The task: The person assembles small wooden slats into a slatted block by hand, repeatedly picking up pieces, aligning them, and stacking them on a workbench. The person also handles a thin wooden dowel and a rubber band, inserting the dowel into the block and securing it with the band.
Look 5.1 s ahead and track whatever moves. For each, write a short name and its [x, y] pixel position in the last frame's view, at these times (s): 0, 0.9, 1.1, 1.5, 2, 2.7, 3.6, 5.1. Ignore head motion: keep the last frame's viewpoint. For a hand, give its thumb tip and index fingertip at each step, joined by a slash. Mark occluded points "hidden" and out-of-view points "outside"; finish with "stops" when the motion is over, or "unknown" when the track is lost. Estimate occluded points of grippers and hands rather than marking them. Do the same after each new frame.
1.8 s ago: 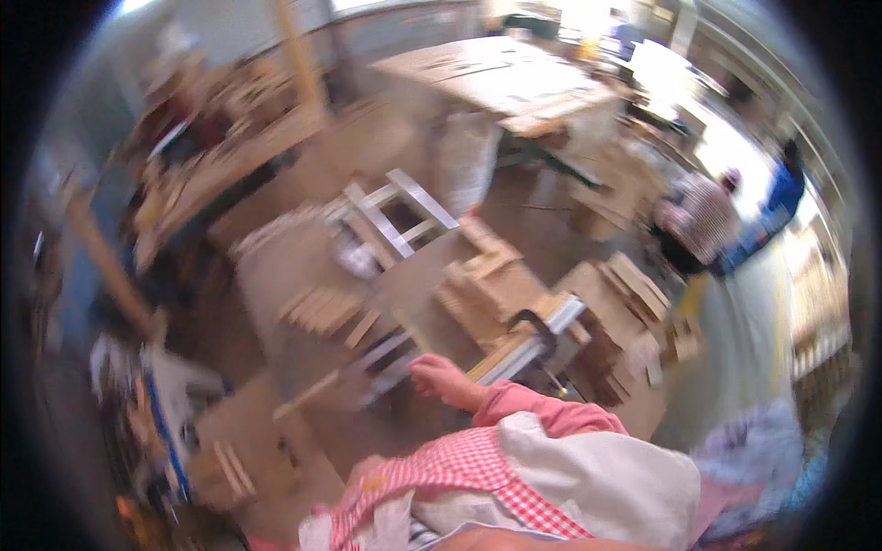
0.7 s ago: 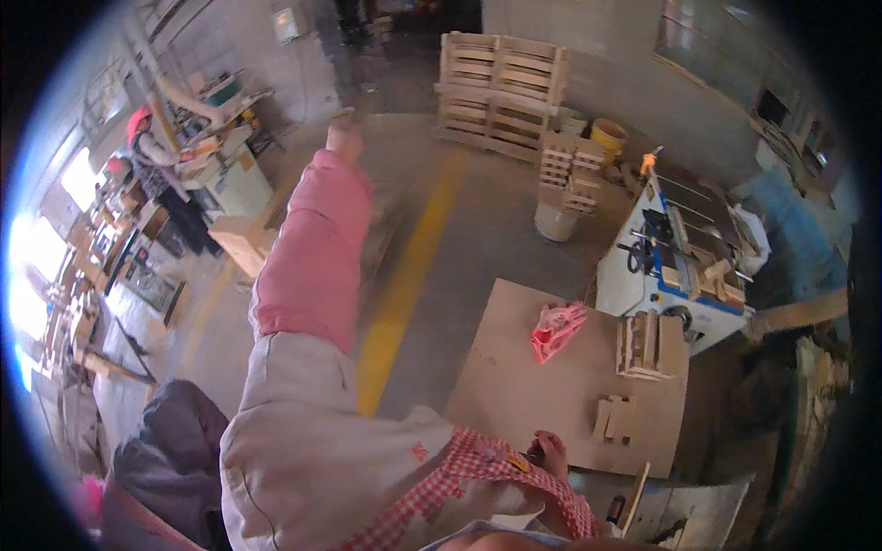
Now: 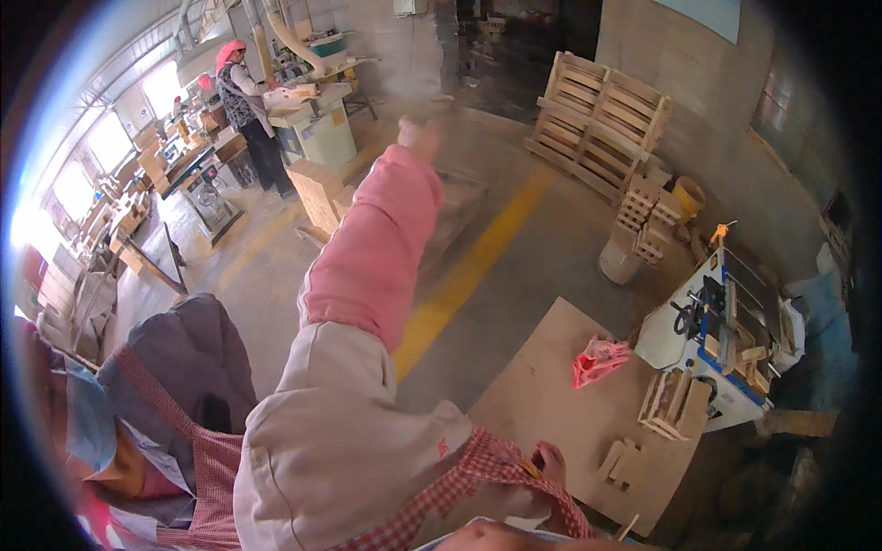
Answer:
left hand: [426, 118]/[410, 114] [346, 76]/[338, 74] [386, 47]/[370, 47] [415, 26]/[403, 28] [593, 275]/[598, 280] [597, 445]/[614, 431] [599, 450]/[603, 445] [603, 458]/[596, 460]
right hand: [543, 446]/[538, 445] [533, 447]/[526, 448] [534, 452]/[527, 452] [513, 462]/[517, 462] [524, 475]/[516, 473] [583, 471]/[583, 486] [587, 476]/[589, 484] [629, 471]/[633, 473]

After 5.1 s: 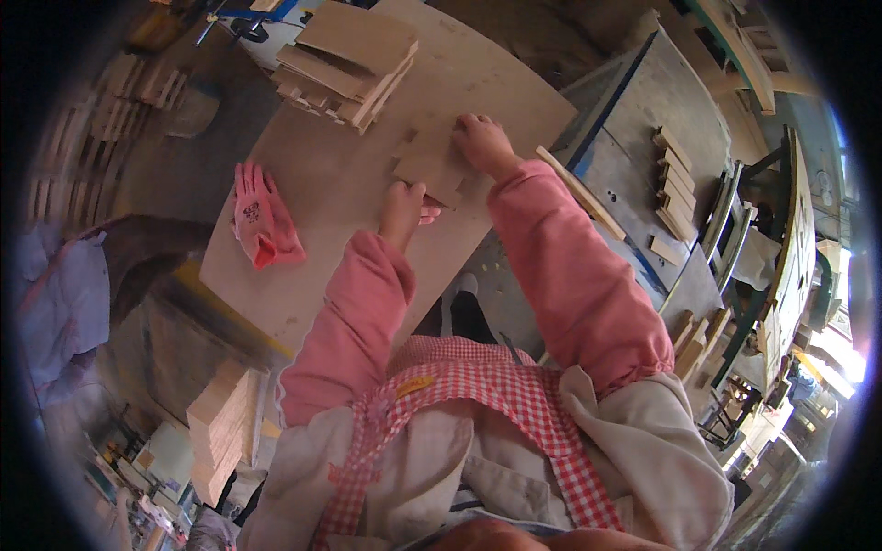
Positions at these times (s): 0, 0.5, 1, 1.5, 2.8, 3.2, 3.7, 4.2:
bundle of wooden slats: [673, 225] [673, 225] [673, 225] [673, 225] [665, 215] [668, 225] [640, 204] [663, 212]
left hand: [424, 184]/[428, 189] [415, 183]/[422, 186] [390, 166]/[388, 164] [399, 165]/[394, 166] [651, 196]/[632, 206] [646, 206]/[634, 205] [606, 201]/[627, 179] [631, 221]/[632, 198]
right hand: [456, 133]/[461, 121] [457, 129]/[462, 120] [466, 186]/[476, 189] [450, 196]/[461, 203] [672, 217]/[663, 231] [677, 233]/[667, 234] [634, 224]/[650, 205] [661, 225]/[672, 202]

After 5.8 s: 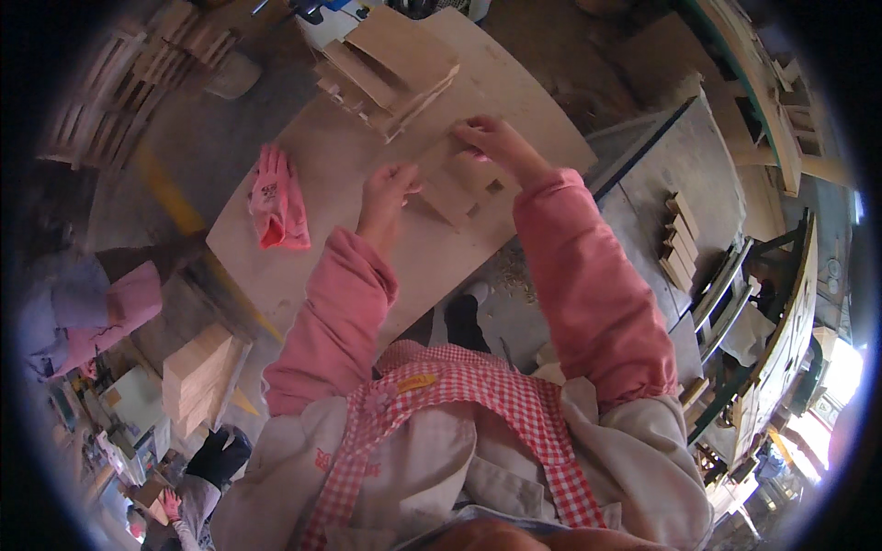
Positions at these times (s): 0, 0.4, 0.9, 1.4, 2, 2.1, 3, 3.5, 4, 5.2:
bundle of wooden slats: [492, 167] [492, 167] [492, 167] [492, 167] [492, 167] [492, 167] [492, 157] [501, 149] [512, 188] [478, 248]
left hand: [414, 166]/[412, 169] [415, 178]/[405, 176] [438, 168]/[422, 148] [408, 173]/[389, 150] [434, 165]/[414, 138] [436, 161]/[419, 136] [437, 156]/[419, 135] [438, 156]/[421, 140] [459, 185]/[452, 161] [465, 262]/[463, 247]
right hand: [455, 129]/[460, 130] [449, 137]/[460, 126] [483, 155]/[483, 146] [492, 158]/[499, 143] [477, 198]/[483, 176] [472, 199]/[479, 176] [498, 185]/[506, 162] [511, 179]/[512, 168] [508, 221]/[524, 209] [485, 259]/[486, 227]

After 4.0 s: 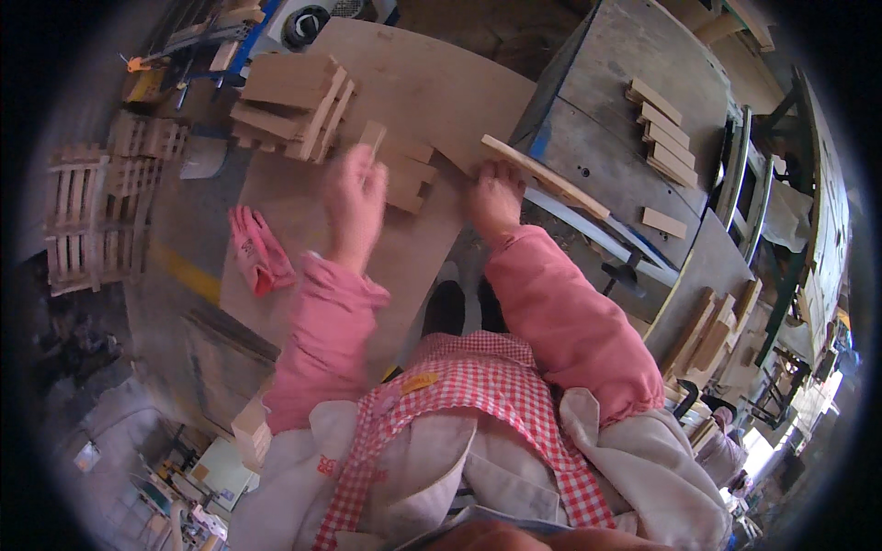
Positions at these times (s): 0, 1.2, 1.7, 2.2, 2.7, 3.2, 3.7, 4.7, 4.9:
bundle of wooden slats: [458, 152] [436, 224] [401, 186] [396, 174] [389, 156] [373, 161] [380, 165] stops
thin wooden slat: [664, 223] [664, 223] [664, 223] [664, 223] [664, 223] [664, 223] [631, 207] [372, 201] [378, 212]
left hand: [393, 173]/[380, 154] [432, 243]/[430, 228] [385, 206]/[389, 210] [367, 193]/[353, 194] [373, 167]/[357, 144] [376, 180]/[349, 142] [413, 197]/[418, 174] [389, 225]/[396, 227] [359, 227]/[365, 224]
right hand: [475, 185]/[486, 167] [444, 232]/[439, 200] [397, 174]/[406, 161] [405, 167]/[419, 157] [391, 187]/[392, 184] [599, 232]/[597, 216] [630, 227]/[633, 212] [410, 236]/[410, 227] [423, 212]/[425, 211]

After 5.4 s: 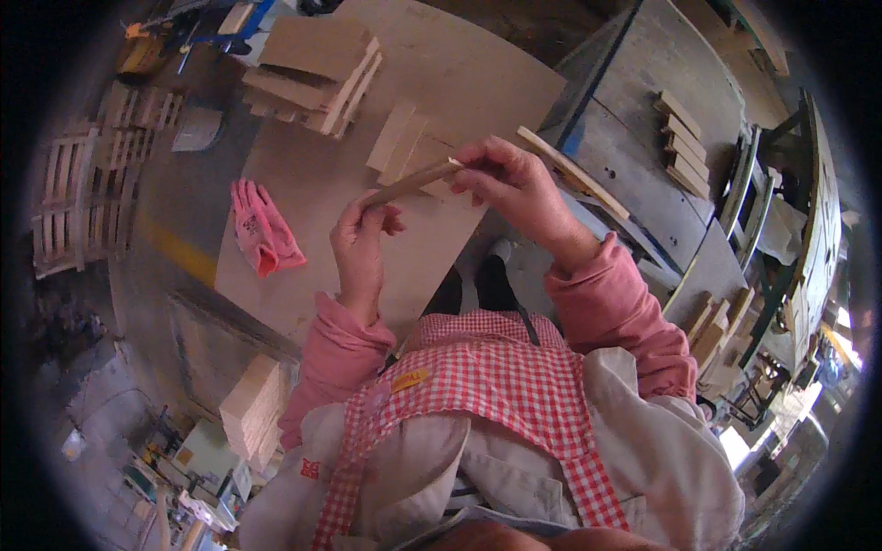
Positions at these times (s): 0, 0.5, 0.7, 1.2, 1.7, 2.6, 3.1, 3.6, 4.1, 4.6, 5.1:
thin wooden slat: [411, 183] [606, 210] [663, 217] [681, 216] stops
thin wooden slat: [681, 113] [681, 113] [681, 113] [681, 113] [682, 133] [687, 133] [714, 121] [680, 122] [487, 208] [411, 151] [426, 151]
left hand: [376, 203]/[385, 197] [513, 193]/[512, 192] [587, 133]/[585, 121] [646, 82]/[643, 79] [640, 106]/[649, 100] [660, 117]/[653, 110] [675, 90]/[666, 85] [609, 81]/[600, 71] [453, 228]/[460, 236] [393, 187]/[406, 199] [395, 173]/[370, 146]
right hand: [461, 177]/[454, 166] [633, 217]/[628, 206] [680, 228]/[675, 221] [678, 253]/[682, 248] [688, 239]/[690, 230] [692, 149]/[692, 144] [690, 136]/[696, 131] [672, 154]/[665, 144] [517, 182]/[514, 176] [422, 123]/[429, 117] [440, 132]/[444, 131]

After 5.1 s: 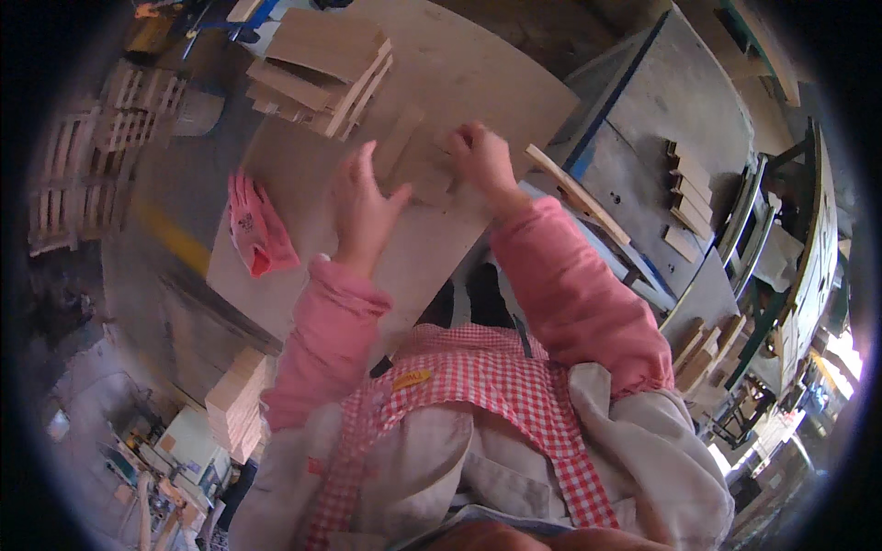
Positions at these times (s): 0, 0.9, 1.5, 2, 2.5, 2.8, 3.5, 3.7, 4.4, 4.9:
bundle of wooden slats: [400, 139] [394, 134] [393, 131] [379, 134] [378, 135] [364, 154] [500, 271] [508, 276] [506, 279] [496, 275]
bundle of wooden slats: [412, 154] [412, 154] [412, 154] [412, 154] [404, 155] [412, 157] [468, 174] stops
thin wooden slat: [431, 161] [413, 153] [414, 156] hidden hidden hidden hidden hidden hidden hidden
left hand: [397, 181]/[374, 152] [399, 156]/[374, 122] [392, 142]/[376, 126] [381, 136]/[373, 128] [375, 136]/[374, 124] [360, 162]/[359, 135] [452, 283]/[482, 233] [462, 286]/[491, 238] [463, 291]/[493, 241] [450, 286]/[478, 236]
right hand: [447, 142]/[451, 140] [432, 158]/[432, 146] [434, 146]/[441, 138] [415, 182]/[419, 181] [402, 164]/[404, 159] [420, 162]/[416, 156] [532, 266]/[508, 244] [537, 273]/[518, 250] [523, 283]/[516, 255] [531, 275]/[507, 249]

